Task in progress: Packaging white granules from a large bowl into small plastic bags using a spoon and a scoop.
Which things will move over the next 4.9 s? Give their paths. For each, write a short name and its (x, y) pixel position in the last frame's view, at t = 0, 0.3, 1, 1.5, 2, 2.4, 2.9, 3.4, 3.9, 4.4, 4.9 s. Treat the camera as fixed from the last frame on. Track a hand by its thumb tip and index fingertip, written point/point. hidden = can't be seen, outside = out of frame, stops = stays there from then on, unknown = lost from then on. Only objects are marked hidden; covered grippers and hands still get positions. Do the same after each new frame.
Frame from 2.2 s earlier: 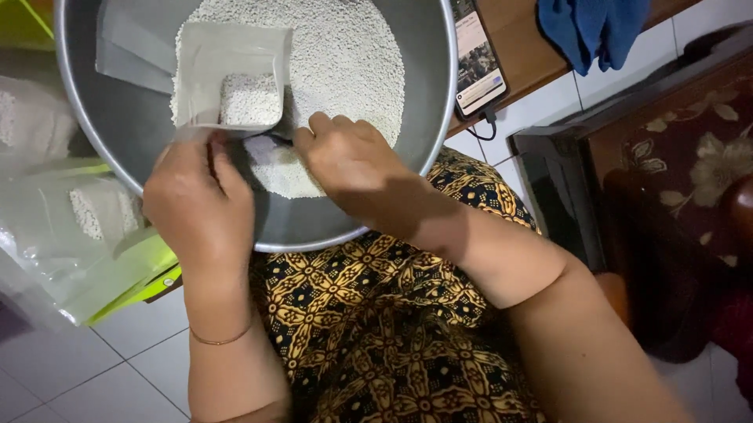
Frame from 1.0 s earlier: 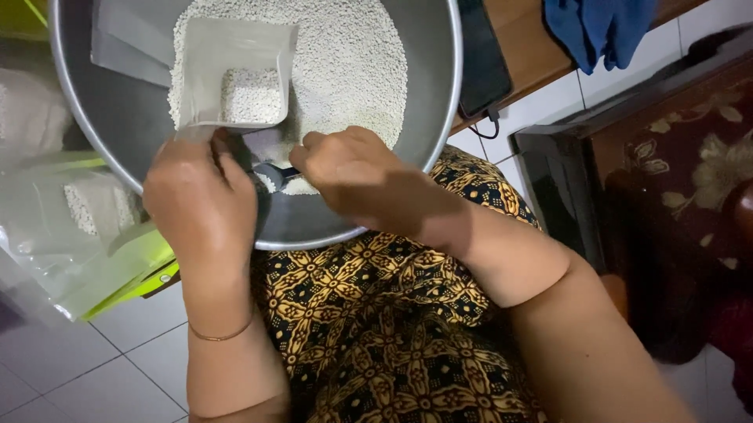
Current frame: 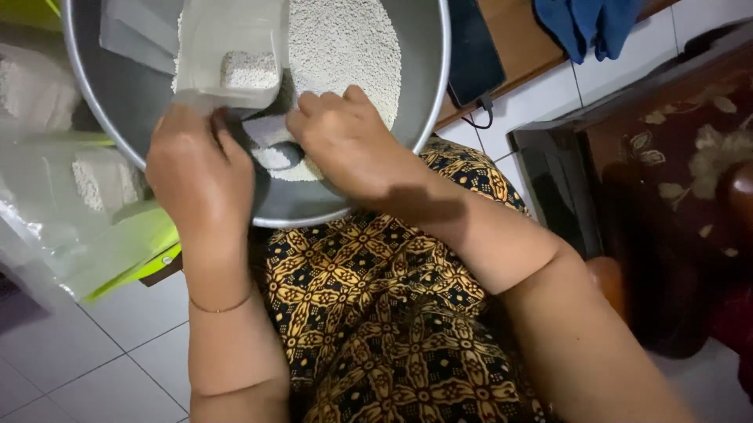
black plastic spoon: (292, 152) (319, 144) (319, 144) (319, 144) (319, 144) (319, 144) (319, 144) (319, 144) (303, 148) (302, 155) (292, 138)
translucent plastic pouch with granules: (233, 54) (234, 57) (245, 58) (243, 59) (245, 61) (246, 62) (249, 63) (241, 61) (256, 61) (255, 62) (242, 66)
blue cloth: (588, 19) (588, 19) (588, 19) (594, 11) (597, 16) (598, 15) (600, 16) (556, 16) stops
left hand: (212, 118)/(213, 124) (207, 122)/(218, 117) (211, 128)/(221, 121) (213, 134)/(223, 121) (214, 130)/(225, 119) (215, 136)/(223, 126) (214, 136)/(225, 120) (219, 120)/(222, 118) (220, 128)/(231, 114) (216, 137)/(223, 128) (201, 136)/(218, 108)
right hand: (309, 131)/(305, 139) (470, 49)/(465, 66) (428, 60)/outside outside (560, 9)/(562, 20) (566, 16)/outside outside/(552, 13) (504, 29)/(495, 35) (337, 157)/(324, 139) (331, 169)/(341, 175) (316, 133)/(320, 147)

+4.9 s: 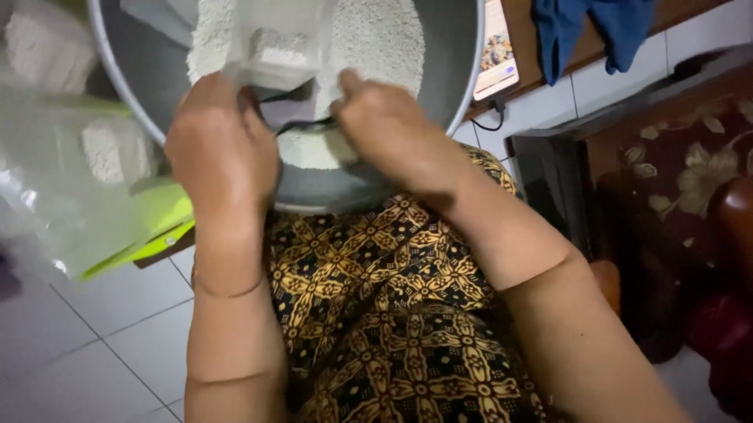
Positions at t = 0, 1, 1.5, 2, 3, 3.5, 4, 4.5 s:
black plastic spoon: (318, 122) (362, 130) (453, 0) outside (373, 113) (420, 104) outside outside
translucent plastic pouch with granules: (280, 42) (300, 30) (300, 25) (300, 12) (302, 33) (298, 35) (302, 33) (245, 5)
left hand: (230, 110)/(251, 83) (234, 90)/(253, 89) (218, 79)/(254, 99) (213, 69)/(245, 90) (228, 70)/(255, 75) (235, 76)/(250, 56) (241, 74)/(260, 69) (206, 74)/(220, 51)
right hand: (343, 119)/(345, 133) (400, 121)/(381, 115) outside/(519, 13) outside (410, 103)/(387, 96) (466, 105)/(455, 93) outside (429, 2)/outside

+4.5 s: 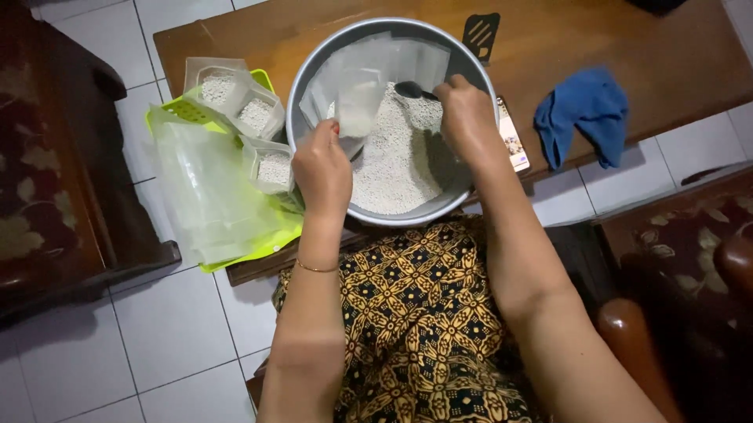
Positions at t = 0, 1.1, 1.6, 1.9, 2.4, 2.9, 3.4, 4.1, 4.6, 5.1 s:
black plastic spoon: (424, 94) (454, 67) (428, 79) (413, 117) (438, 98) (418, 80) (433, 77) (419, 111) (442, 87) (418, 83)
translucent plastic pouch with granules: (358, 103) (367, 117) (369, 112) (371, 113) (370, 113) (373, 113) (364, 110) (367, 113) (368, 113) (374, 114)
left hand: (327, 137)/(338, 126) (338, 138)/(347, 133) (339, 135)/(347, 133) (340, 136)/(350, 135) (341, 136)/(349, 135) (342, 135)/(350, 137) (338, 133)/(346, 133) (342, 136)/(348, 137) stops
right hand: (461, 109)/(440, 92) (491, 84)/(474, 69) (471, 98)/(444, 85) (440, 128)/(426, 123) (459, 107)/(452, 98) (457, 93)/(445, 76) (461, 90)/(446, 76) (442, 124)/(431, 115) (468, 103)/(454, 94) (447, 94)/(437, 81)

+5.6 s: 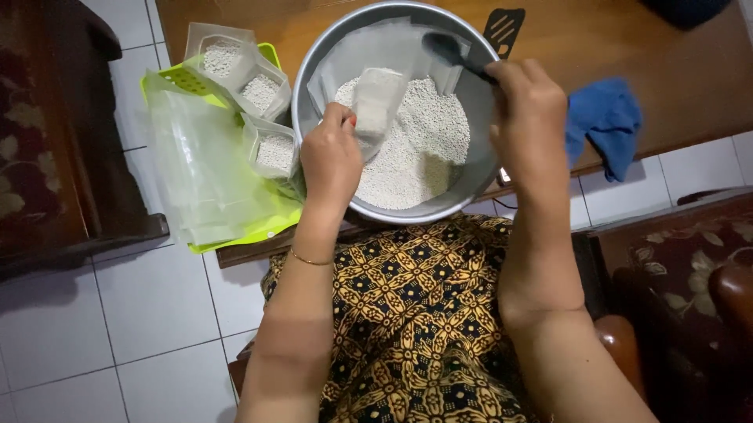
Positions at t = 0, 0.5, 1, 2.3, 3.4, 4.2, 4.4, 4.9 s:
black plastic spoon: (466, 62) (443, 113) (429, 111) (411, 55) (440, 82) (439, 99) (456, 76) (438, 87)
translucent plastic pouch with granules: (376, 103) (377, 106) (380, 106) (392, 109) (386, 115) stops
left hand: (344, 124)/(350, 122) (346, 126)/(352, 126) (346, 125)/(354, 125) (358, 130)/(362, 131) (351, 134)/(350, 140) stops
right hand: (507, 104)/(488, 65) (472, 125)/(460, 123) (453, 113)/(444, 109) (412, 95)/(407, 90) (477, 116)/(463, 110) (467, 108)/(451, 112) (489, 96)/(471, 82) (475, 108)/(454, 87)

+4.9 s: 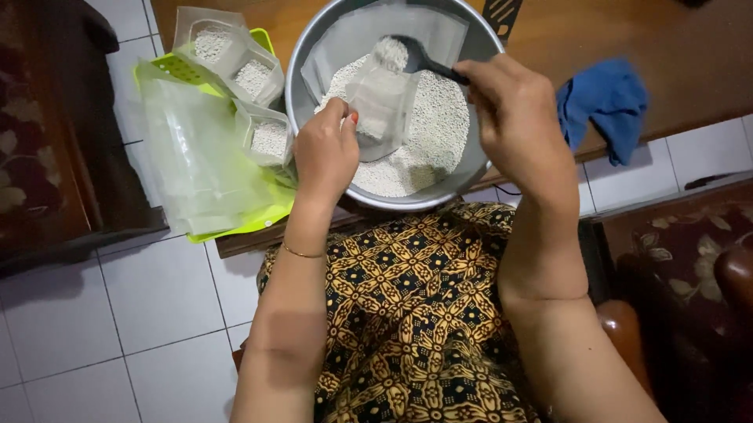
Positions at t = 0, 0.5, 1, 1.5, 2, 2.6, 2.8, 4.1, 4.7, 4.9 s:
black plastic spoon: (433, 66) (447, 64) (433, 104) (430, 90) (463, 61) (457, 63) (436, 76) (410, 120) (413, 110) (419, 99)
right hand: (471, 87)/(450, 65) (487, 71)/(465, 65) (476, 114)/(458, 120) (455, 93)/(439, 88) (504, 80)/(483, 60) (499, 83)/(479, 66) (472, 89)/(462, 76) (441, 131)/(424, 128) (444, 126)/(424, 117) (435, 106)/(421, 103)

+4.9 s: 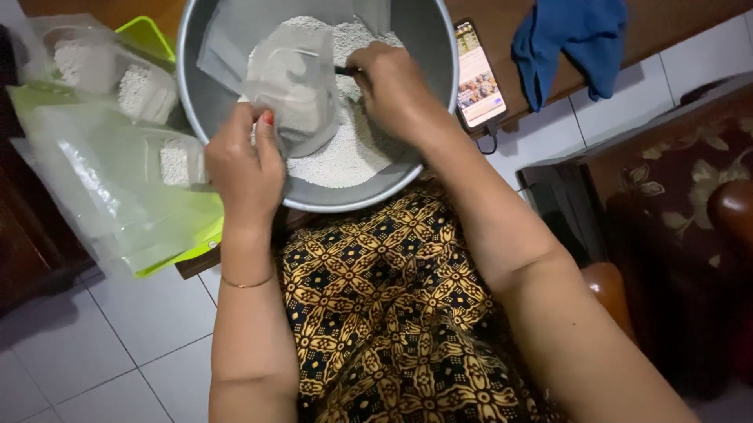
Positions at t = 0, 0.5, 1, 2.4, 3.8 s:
black plastic spoon: (345, 71) (360, 25) (330, 59) (360, 58) (286, 39)
right hand: (365, 77)/(349, 75) (405, 38)/(383, 23) (376, 66)/(362, 55) (392, 65)/(370, 53) (324, 86)/(316, 86)

